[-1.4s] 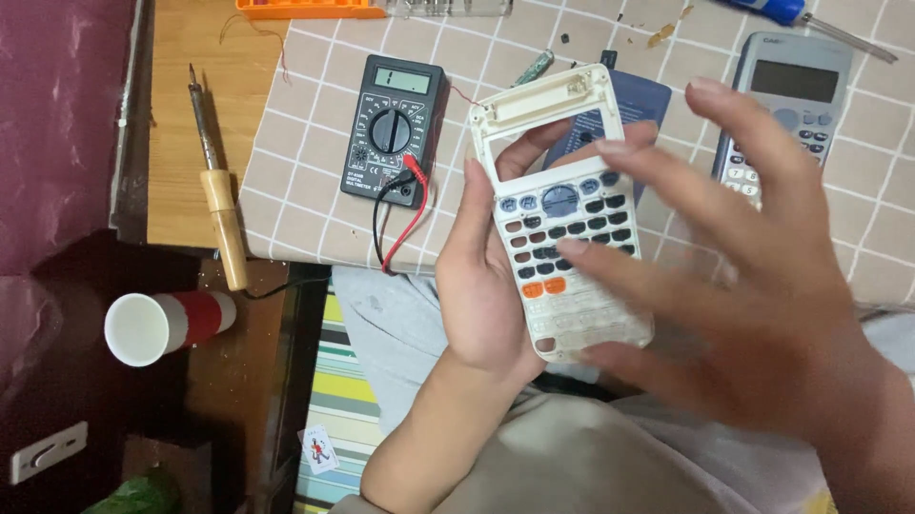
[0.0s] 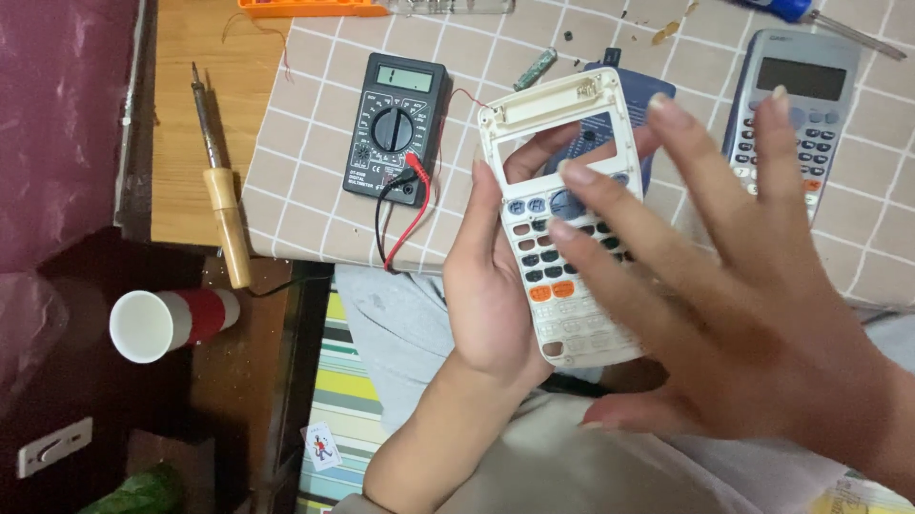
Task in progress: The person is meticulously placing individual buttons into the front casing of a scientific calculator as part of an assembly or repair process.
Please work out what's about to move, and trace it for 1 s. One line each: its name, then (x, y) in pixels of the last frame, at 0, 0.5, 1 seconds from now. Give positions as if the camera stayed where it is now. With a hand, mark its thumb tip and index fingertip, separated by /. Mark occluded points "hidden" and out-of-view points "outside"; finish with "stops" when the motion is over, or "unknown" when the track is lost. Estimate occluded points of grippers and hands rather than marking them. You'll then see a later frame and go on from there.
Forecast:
white calculator front casing: (568, 218) (547, 208) (388, 196)
left hand: (476, 169)/(570, 133) (469, 162)/(542, 120) (299, 176)/(369, 123)
right hand: (566, 424)/(556, 236) (635, 345)/(597, 178) (590, 171)/(592, 137)

